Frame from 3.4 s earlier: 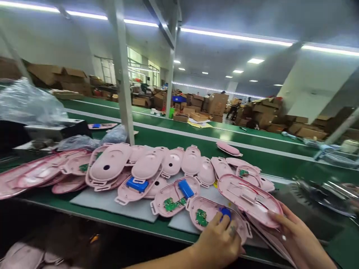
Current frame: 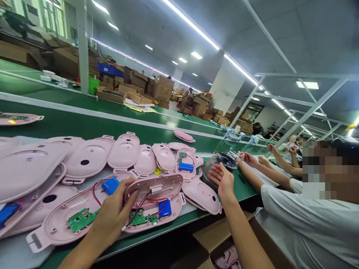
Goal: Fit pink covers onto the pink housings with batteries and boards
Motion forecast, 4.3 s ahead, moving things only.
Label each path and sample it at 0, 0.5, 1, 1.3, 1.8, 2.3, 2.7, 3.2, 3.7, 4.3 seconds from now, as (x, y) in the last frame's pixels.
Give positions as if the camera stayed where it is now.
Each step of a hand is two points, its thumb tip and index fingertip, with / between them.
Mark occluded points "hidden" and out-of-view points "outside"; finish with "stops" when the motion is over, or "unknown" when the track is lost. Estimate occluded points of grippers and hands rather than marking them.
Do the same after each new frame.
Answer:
pink oval cover with wires: (154, 190) (154, 190) (151, 193) (144, 198) (138, 202) (142, 200) (134, 197) (146, 190) stops
left hand: (139, 192)/(137, 184) (138, 194)/(135, 186) (136, 195)/(136, 187) (137, 198)/(140, 185) (135, 201)/(138, 181) (133, 204)/(138, 183) (138, 196)/(142, 186) (138, 190)/(136, 188) (137, 194)/(135, 190) (136, 198)/(136, 192)
right hand: (219, 162)/(215, 165) (213, 156)/(213, 155) unknown

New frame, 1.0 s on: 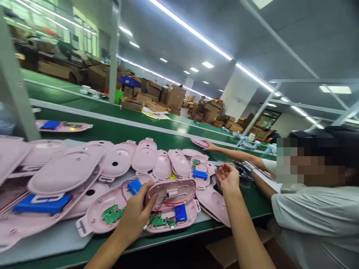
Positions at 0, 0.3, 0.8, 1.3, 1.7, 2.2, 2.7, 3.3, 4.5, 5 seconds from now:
pink oval cover with wires: (171, 193) (166, 197) (160, 199) (163, 198) (158, 194) (167, 189) (167, 188) (167, 188) (167, 186) (167, 185)
left hand: (159, 193)/(158, 186) (160, 195)/(161, 184) (158, 198)/(160, 181) (157, 200)/(160, 182) (161, 194)/(163, 185) (162, 189)/(158, 186) (161, 191)/(157, 188) (160, 195)/(158, 191) (159, 191)/(158, 185) (152, 189)/(157, 181)

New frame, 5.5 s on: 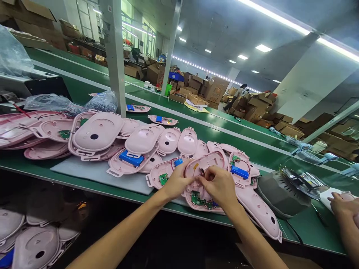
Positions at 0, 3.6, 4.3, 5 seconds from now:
pink oval cover with wires: (205, 166) (234, 134) stops
pink oval cover with wires: hidden outside (247, 202) (231, 184)
pink housing with battery and board: (163, 120) (228, 195) (221, 205) (219, 199)
left hand: (198, 177)/(200, 162) (213, 186)/(207, 171) (209, 184)/(212, 187) (213, 187)/(218, 188)
right hand: (198, 176)/(208, 180) outside (259, 196)/(255, 196) (243, 179)/(240, 178)

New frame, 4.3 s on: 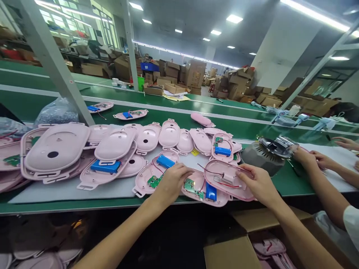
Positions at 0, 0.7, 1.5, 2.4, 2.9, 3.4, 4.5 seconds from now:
pink oval cover with wires: (230, 179) (212, 167) (224, 182) (191, 161) (195, 161) (195, 162) (193, 166)
left hand: (191, 174)/(196, 175) (194, 175)/(199, 175) (182, 175)/(186, 173) (191, 163)/(186, 154) (186, 162)/(183, 158) (186, 163)/(182, 158) (183, 166)/(182, 160)
right hand: (238, 171)/(236, 171) (221, 160)/(220, 160) (231, 173)/(231, 172) (192, 161)/(193, 158) (296, 153)/(289, 158) (292, 159)/(293, 160) (192, 155)/(197, 152)

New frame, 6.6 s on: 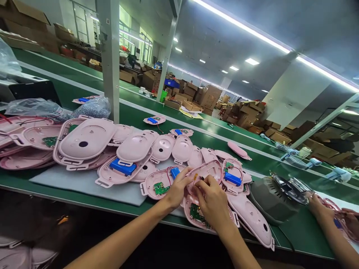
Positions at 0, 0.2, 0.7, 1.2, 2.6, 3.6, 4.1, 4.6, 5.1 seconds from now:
pink oval cover with wires: (204, 176) (205, 175) (203, 177) (203, 178) (224, 147) (237, 144) stops
pink housing with battery and board: (205, 214) (205, 214) (205, 214) (205, 214) (221, 152) (236, 147) stops
pink oval cover with wires: hidden hidden hidden hidden hidden hidden outside outside (233, 209)
pink housing with battery and board: (182, 132) (182, 132) (182, 132) (182, 132) (182, 132) (218, 174) (237, 196) (216, 207) (212, 209)
left hand: (195, 178)/(198, 172) (195, 180)/(201, 172) (190, 178)/(192, 169) (191, 183)/(194, 171) (185, 135)/(189, 135) unknown
right hand: (198, 188)/(196, 192) (198, 187)/(198, 189) (197, 187)/(199, 190) (194, 187)/(201, 190) (215, 158)/(220, 139) outside outside outside (239, 197)/(234, 197)

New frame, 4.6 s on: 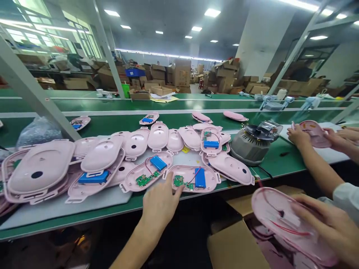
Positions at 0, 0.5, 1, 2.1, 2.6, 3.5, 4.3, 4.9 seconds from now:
pink oval cover with wires: (289, 222) (210, 174) (197, 161) (182, 162) (186, 160) (177, 167) (183, 162) (181, 162)
left hand: (180, 185)/(173, 176) (175, 167)/(176, 170) (185, 172)/(187, 174) (177, 161)/(176, 157) (176, 161)/(173, 159) (174, 164)/(178, 160) (175, 160)/(175, 157) (171, 159)/(171, 155)
right hand: (294, 209)/(286, 202) (212, 162)/(210, 164) (204, 151)/(202, 152) (180, 159)/(183, 158) (257, 137)/(253, 141) (177, 159)/(178, 161) (254, 134)/(248, 140) (234, 136)/(235, 139)

